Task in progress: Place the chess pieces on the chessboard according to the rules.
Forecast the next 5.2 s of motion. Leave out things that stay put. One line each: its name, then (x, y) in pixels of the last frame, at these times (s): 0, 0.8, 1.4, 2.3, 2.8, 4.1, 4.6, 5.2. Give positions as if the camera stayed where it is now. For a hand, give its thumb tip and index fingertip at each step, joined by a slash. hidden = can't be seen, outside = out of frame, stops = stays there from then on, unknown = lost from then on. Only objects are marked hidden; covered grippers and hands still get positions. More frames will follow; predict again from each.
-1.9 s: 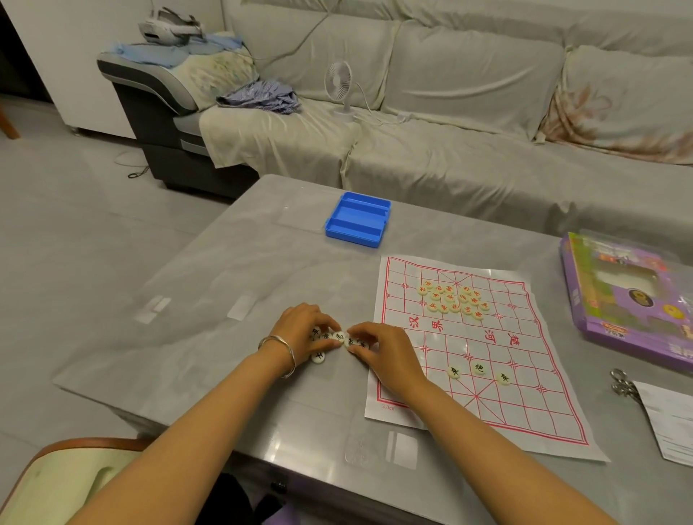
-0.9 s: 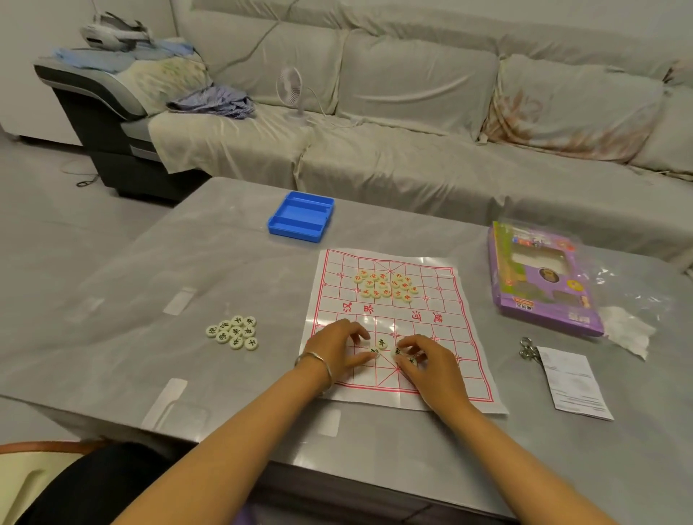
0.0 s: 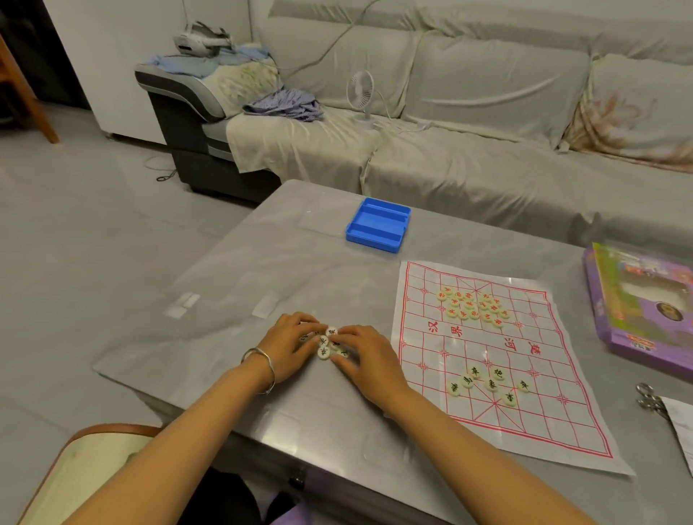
left hand: (322, 337)/(326, 326) (350, 357)/(352, 344) (430, 335)/(430, 320) (458, 352)/(452, 328) (382, 325)/(380, 308) (369, 359)/(367, 333) (306, 359)/(311, 340) (381, 343)/(378, 327)
right hand: (331, 351)/(330, 332) (367, 336)/(363, 327) (452, 336)/(450, 325) (514, 368)/(508, 354) (421, 342)/(420, 322) (406, 360)/(406, 345) (315, 356)/(317, 336) (382, 348)/(383, 330)

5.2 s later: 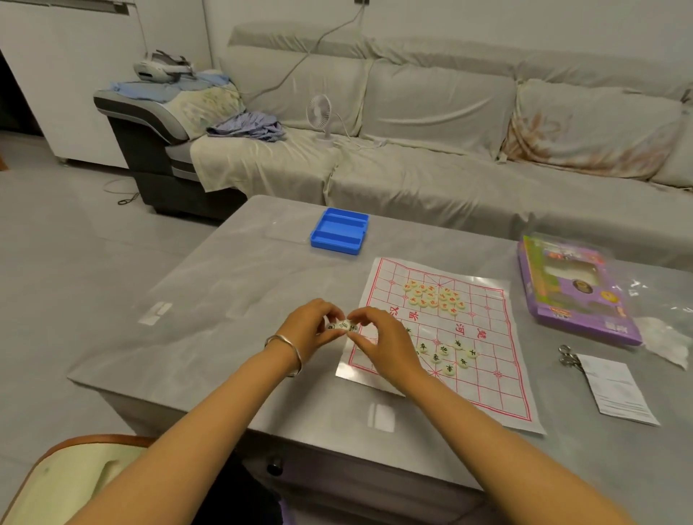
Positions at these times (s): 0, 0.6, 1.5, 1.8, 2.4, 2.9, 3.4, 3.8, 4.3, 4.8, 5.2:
left hand: (346, 327)/(343, 314) (441, 371)/(438, 359) (423, 357)/(402, 316) (425, 359)/(404, 319) (435, 377)/(407, 332) (456, 392)/(443, 345) (462, 387)/(446, 345) (492, 397)/(484, 358) (505, 392)/(493, 354) (479, 372)/(460, 332) (432, 345)/(418, 318)
right hand: (347, 331)/(347, 316) (463, 383)/(466, 372) (436, 371)/(442, 370) (448, 357)/(454, 333) (468, 403)/(454, 366) (496, 383)/(476, 350) (480, 369)/(465, 352) (514, 372)/(497, 355) (535, 400)/(511, 380) (541, 410)/(511, 383) (533, 396)/(508, 372)

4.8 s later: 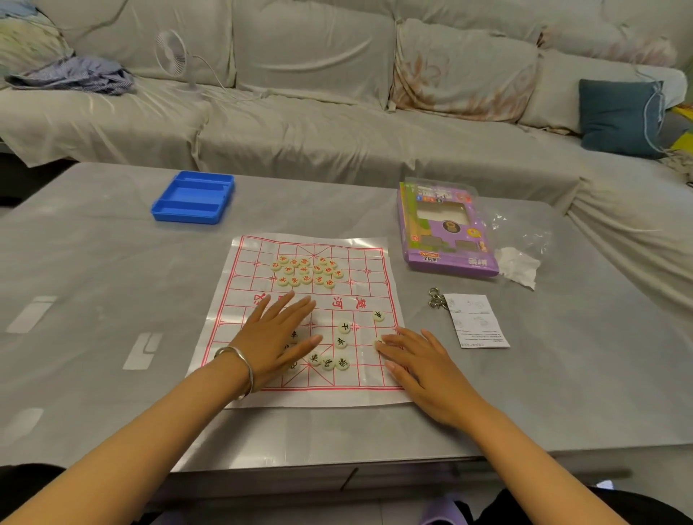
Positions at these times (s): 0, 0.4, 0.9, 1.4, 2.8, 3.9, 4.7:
round black-lettered chess piece: (379, 344) (376, 345) (376, 345) (376, 345) hidden hidden (388, 324)
left hand: (317, 340)/(317, 296) (274, 318)/(269, 288) (254, 350)/(270, 316) (232, 345)/(255, 316) (242, 349)/(242, 333) (301, 336)/(304, 307) (330, 337)/(347, 314)
right hand: (391, 362)/(373, 338) (379, 351)/(368, 328) (293, 362)/(278, 329) (303, 356)/(288, 332) (352, 349)/(338, 328) (356, 344)/(349, 329) (394, 326)/(385, 319)

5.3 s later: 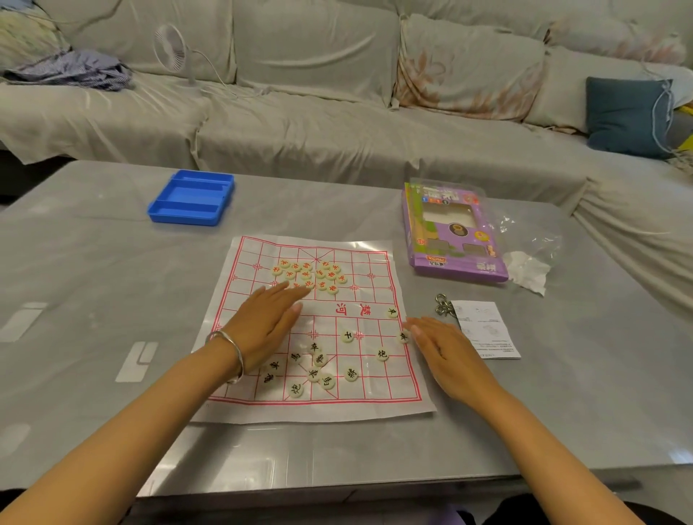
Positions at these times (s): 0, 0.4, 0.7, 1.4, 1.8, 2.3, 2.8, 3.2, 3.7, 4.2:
round black soldier piece: (280, 328) (280, 328) hidden hidden hidden hidden hidden hidden hidden (272, 342)
left hand: (305, 302)/(311, 284) (247, 318)/(263, 302) (278, 337)/(288, 318) (358, 334)/(368, 324) (361, 340)/(373, 322) (354, 348)/(367, 329) (358, 356)/(373, 329) (359, 355)/(372, 324) (349, 329)/(355, 297) (270, 347)/(282, 321)
right hand: (412, 328)/(400, 318) (364, 335)/(353, 322) (341, 354)/(328, 340) (411, 321)/(396, 309) (422, 344)/(402, 326) (417, 346)/(400, 324) (415, 346)/(398, 324) (409, 348)/(400, 324) (413, 339)/(400, 311) (355, 354)/(343, 328)

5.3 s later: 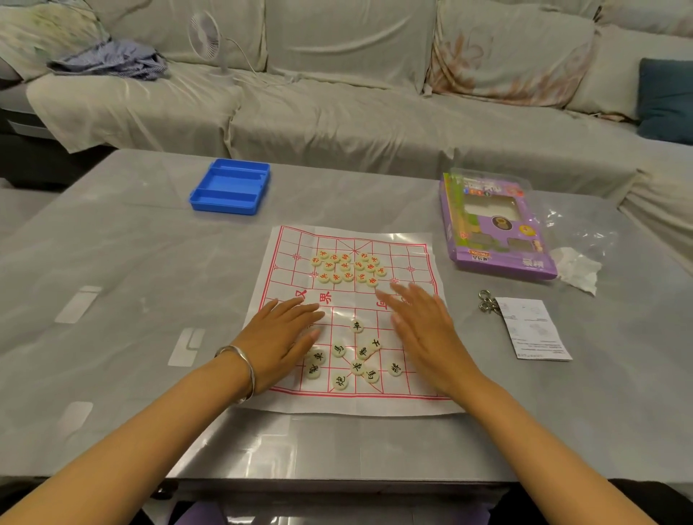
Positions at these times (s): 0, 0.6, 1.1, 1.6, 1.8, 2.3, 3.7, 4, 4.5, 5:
left hand: (318, 333)/(327, 302) (293, 362)/(308, 331) (272, 376)/(298, 333) (285, 343)/(307, 309) (298, 342)/(318, 310) (300, 343)/(317, 311) (280, 336)/(282, 318) (283, 341)/(267, 326) (289, 340)/(277, 329) (289, 337)/(274, 321)
right hand: (394, 312)/(378, 288) (361, 375)/(338, 345) (341, 362)/(324, 335) (324, 355)/(308, 326) (333, 350)/(318, 324) (396, 345)/(376, 328) (368, 356)/(356, 338) (365, 350)/(352, 330) (365, 349)/(355, 333) (380, 341)/(371, 321)

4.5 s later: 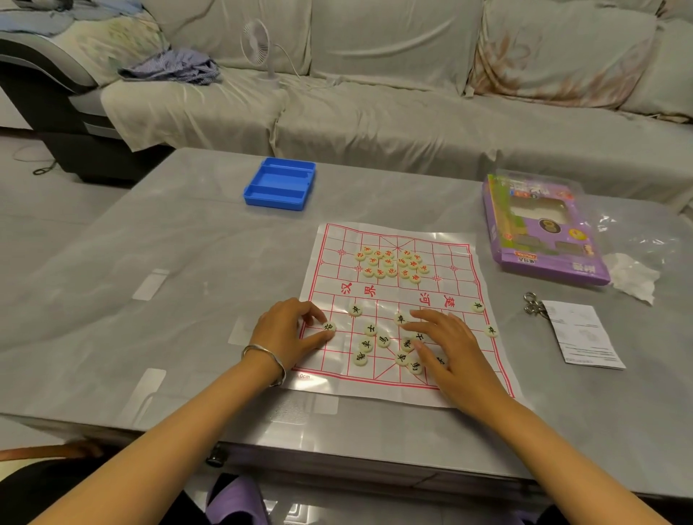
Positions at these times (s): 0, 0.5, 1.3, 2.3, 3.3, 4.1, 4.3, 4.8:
round black-lettered chess piece: (439, 362) (439, 362) (432, 375) hidden (431, 376) (409, 368) (418, 360) (422, 366)
left hand: (336, 328)/(325, 317) (337, 325)/(322, 309) (374, 368)/(366, 347) (382, 373)/(384, 327) (377, 383)/(372, 340) (383, 382)/(365, 333) (385, 360)/(365, 321) (317, 297)/(323, 296)
right hand: (411, 340)/(401, 325) (427, 333)/(417, 314) (426, 378)/(423, 359) (419, 379)/(397, 357) (430, 379)/(425, 356) (399, 371)/(403, 354) (409, 362)/(413, 346) (417, 369)/(416, 351)

